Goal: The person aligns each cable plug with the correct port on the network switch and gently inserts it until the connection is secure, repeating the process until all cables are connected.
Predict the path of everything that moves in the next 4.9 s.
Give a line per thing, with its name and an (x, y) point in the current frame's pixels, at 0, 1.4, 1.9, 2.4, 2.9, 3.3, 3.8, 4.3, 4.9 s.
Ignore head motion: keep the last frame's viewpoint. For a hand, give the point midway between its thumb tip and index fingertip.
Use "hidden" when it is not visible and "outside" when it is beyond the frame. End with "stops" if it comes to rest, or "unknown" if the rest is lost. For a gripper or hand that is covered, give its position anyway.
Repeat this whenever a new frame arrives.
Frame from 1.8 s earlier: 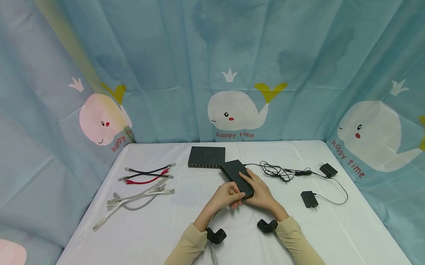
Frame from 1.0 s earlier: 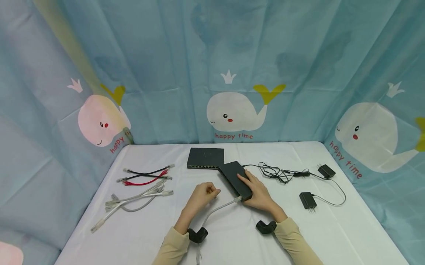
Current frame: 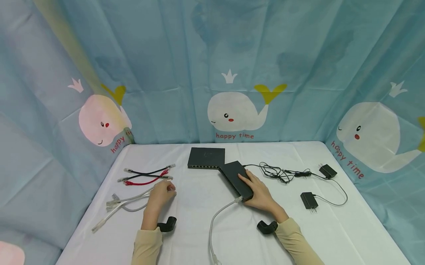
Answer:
white ethernet cable: (131, 200) (135, 207) (139, 208) (150, 203) (157, 209) (165, 212) (171, 215) (177, 219) (197, 213)
left hand: (169, 193) (172, 182) (175, 181) (182, 182) (190, 182) (199, 187) (207, 190) (216, 195) (223, 193)

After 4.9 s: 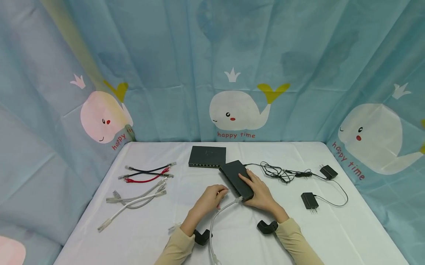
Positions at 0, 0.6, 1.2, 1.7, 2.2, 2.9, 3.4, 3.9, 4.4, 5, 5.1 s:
white ethernet cable: (198, 211) (201, 209) (203, 206) (202, 206) (201, 205) (203, 206) (204, 207) stops
left hand: (224, 192) (228, 189) (229, 190) (229, 188) (229, 184) (229, 184) (229, 185) (229, 188) (218, 185) (197, 184) (193, 184)

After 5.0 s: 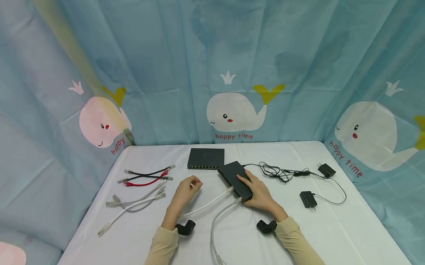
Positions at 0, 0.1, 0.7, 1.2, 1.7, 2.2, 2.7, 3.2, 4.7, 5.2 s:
white ethernet cable: (129, 208) (129, 208) (129, 208) (128, 209) (128, 210) (128, 218) (138, 215) (147, 213) (176, 209) (185, 208)
left hand: (196, 185) (191, 185) (166, 192) (158, 198) (156, 198) (156, 189) (160, 183) (167, 184) (195, 186) (206, 188)

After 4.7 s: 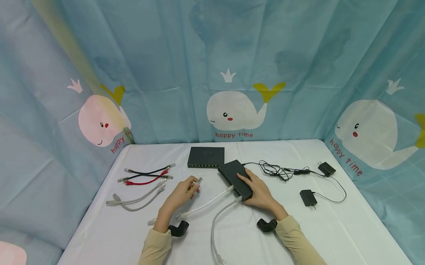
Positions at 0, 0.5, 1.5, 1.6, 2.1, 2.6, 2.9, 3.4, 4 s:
white ethernet cable: (177, 208) (186, 207) (197, 201) (198, 200) (198, 196) (199, 196) stops
left hand: (195, 185) (206, 187) (217, 185) (217, 186) (219, 184) (218, 176) stops

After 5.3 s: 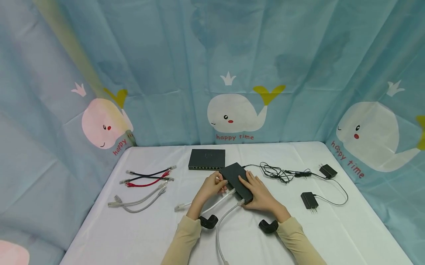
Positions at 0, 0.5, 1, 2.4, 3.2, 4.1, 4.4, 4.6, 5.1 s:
light gray ethernet cable: (140, 201) (140, 201) (140, 201) (140, 201) (140, 201) (133, 200) (133, 202) (134, 200) (142, 213)
left hand: (221, 183) (217, 185) (206, 184) (157, 193) (154, 192) (153, 186) (153, 184) (155, 182) (166, 178)

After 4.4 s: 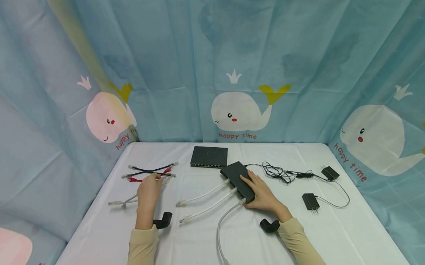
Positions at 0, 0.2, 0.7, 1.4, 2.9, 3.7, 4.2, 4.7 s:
gray ethernet cable: hidden hidden (142, 203) (158, 199) (190, 196) (191, 197) (190, 197) (219, 176)
light gray ethernet cable: (135, 197) (137, 195) (144, 208) (160, 204) stops
left hand: (155, 180) (158, 178) (169, 174) (191, 174) (211, 175) (213, 175) (214, 176) (216, 177)

